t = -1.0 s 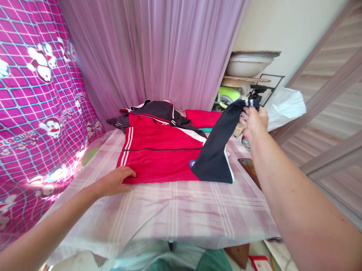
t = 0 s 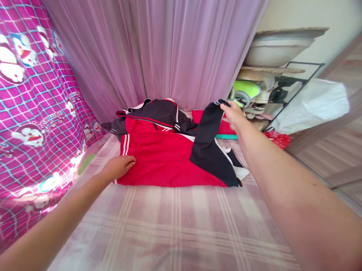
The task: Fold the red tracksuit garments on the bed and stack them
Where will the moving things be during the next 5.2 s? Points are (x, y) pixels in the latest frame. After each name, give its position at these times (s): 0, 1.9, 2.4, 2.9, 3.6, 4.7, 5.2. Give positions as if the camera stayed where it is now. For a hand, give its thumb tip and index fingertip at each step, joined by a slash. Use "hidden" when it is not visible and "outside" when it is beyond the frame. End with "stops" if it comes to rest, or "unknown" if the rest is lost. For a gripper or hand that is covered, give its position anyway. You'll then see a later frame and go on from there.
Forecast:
red and navy zip-up tracksuit jacket: (178, 160) (175, 166) (176, 169) (175, 170) (177, 169) (173, 170) (172, 170)
right hand: (219, 108)/(221, 104) (240, 184)/(242, 189) (244, 195)/(243, 199) (242, 192)/(244, 196) (212, 142)/(212, 141) (235, 183)/(237, 177) (203, 183)/(200, 170)

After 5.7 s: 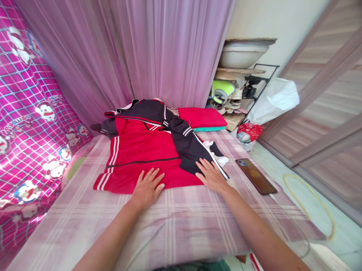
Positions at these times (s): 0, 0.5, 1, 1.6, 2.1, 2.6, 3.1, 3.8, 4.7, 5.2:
red and navy zip-up tracksuit jacket: (164, 160) (161, 160) (164, 158) (166, 161) (172, 158) (166, 158) (169, 160) (165, 158) (157, 160) (161, 159)
left hand: (162, 185)/(164, 175) (160, 178)/(162, 174) (173, 159)/(176, 155) (188, 135)/(185, 133) (164, 109)/(159, 107) (130, 160)/(128, 156) (127, 164)/(127, 162) (158, 175)/(157, 164) (147, 175)/(146, 165) (148, 176)/(146, 166)
right hand: (197, 173)/(195, 163) (201, 169)/(198, 162) (199, 156)/(195, 158) (202, 153)/(198, 157) (203, 157)/(201, 160) (211, 163)/(208, 162) (218, 171)/(210, 172) (175, 161)/(172, 154) (199, 171)/(197, 162) (161, 166)/(163, 157)

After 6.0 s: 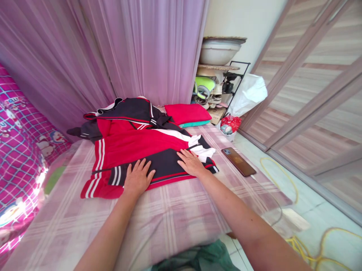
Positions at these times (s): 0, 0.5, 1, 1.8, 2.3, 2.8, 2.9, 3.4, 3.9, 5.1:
red and navy zip-up tracksuit jacket: (149, 158) (149, 159) (152, 158) (154, 159) (153, 159) (151, 159) (149, 159) (153, 159) (158, 159) (159, 161)
left hand: (154, 171)/(151, 162) (151, 173)/(154, 168) (153, 174)/(154, 171) (155, 176)/(156, 170) (152, 175)/(151, 167) (152, 175)/(152, 167) (152, 175)/(151, 166) (157, 175)/(155, 165) (96, 184)/(95, 177) (94, 186)/(94, 186)
right hand: (178, 161)/(177, 153) (214, 156)/(210, 160) (210, 163)/(211, 166) (205, 164)/(206, 165) (205, 161)/(204, 156) (164, 165)/(164, 156) (173, 161)/(172, 153) (179, 160)/(177, 153) stops

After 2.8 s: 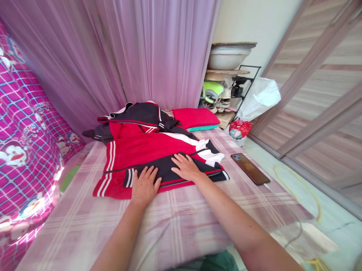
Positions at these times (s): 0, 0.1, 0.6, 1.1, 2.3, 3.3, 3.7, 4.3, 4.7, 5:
red and navy zip-up tracksuit jacket: (158, 162) (156, 162) (160, 162) (165, 163) stops
left hand: (159, 178)/(159, 169) (159, 178)/(158, 169) (164, 178)/(162, 168) (106, 184)/(105, 177) (104, 186)/(103, 186) (106, 175)/(102, 182) (100, 181)/(95, 188) unknown
right hand: (171, 169)/(171, 159) (180, 165)/(179, 156) (186, 164)/(184, 157) stops

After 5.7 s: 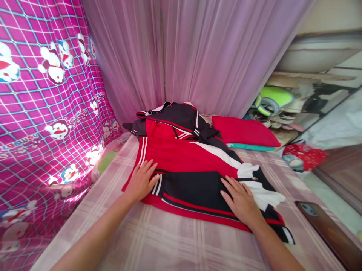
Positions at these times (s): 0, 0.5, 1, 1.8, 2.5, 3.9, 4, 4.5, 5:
red and navy zip-up tracksuit jacket: (195, 176) (195, 175) (191, 172) (198, 178) (201, 187) (186, 178) (186, 178) (189, 179) (189, 178)
left hand: (156, 173)/(156, 161) (158, 178)/(158, 167) (157, 177)/(157, 167) (133, 199)/(142, 196) (143, 196)/(143, 193) (186, 197)/(184, 181) (186, 197)/(184, 181) (186, 198)/(184, 182) (175, 185)/(174, 172)
right hand: (223, 191)/(220, 179) (187, 193)/(185, 179) (237, 197)/(231, 185) (283, 221)/(261, 213) (265, 219)/(249, 207) (244, 200)/(236, 189) (254, 198)/(246, 187) (197, 186)/(196, 173) (217, 185)/(215, 172)

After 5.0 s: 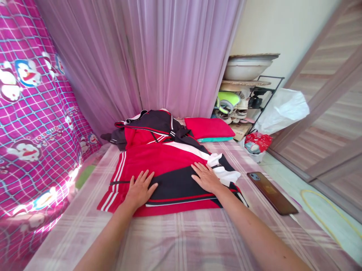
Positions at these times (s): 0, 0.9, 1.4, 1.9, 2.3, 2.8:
left hand: (156, 183)/(155, 173) (116, 157)/(119, 156) (124, 156)/(124, 157) (124, 147)/(118, 148) (124, 153)/(122, 157) (120, 166)/(119, 167)

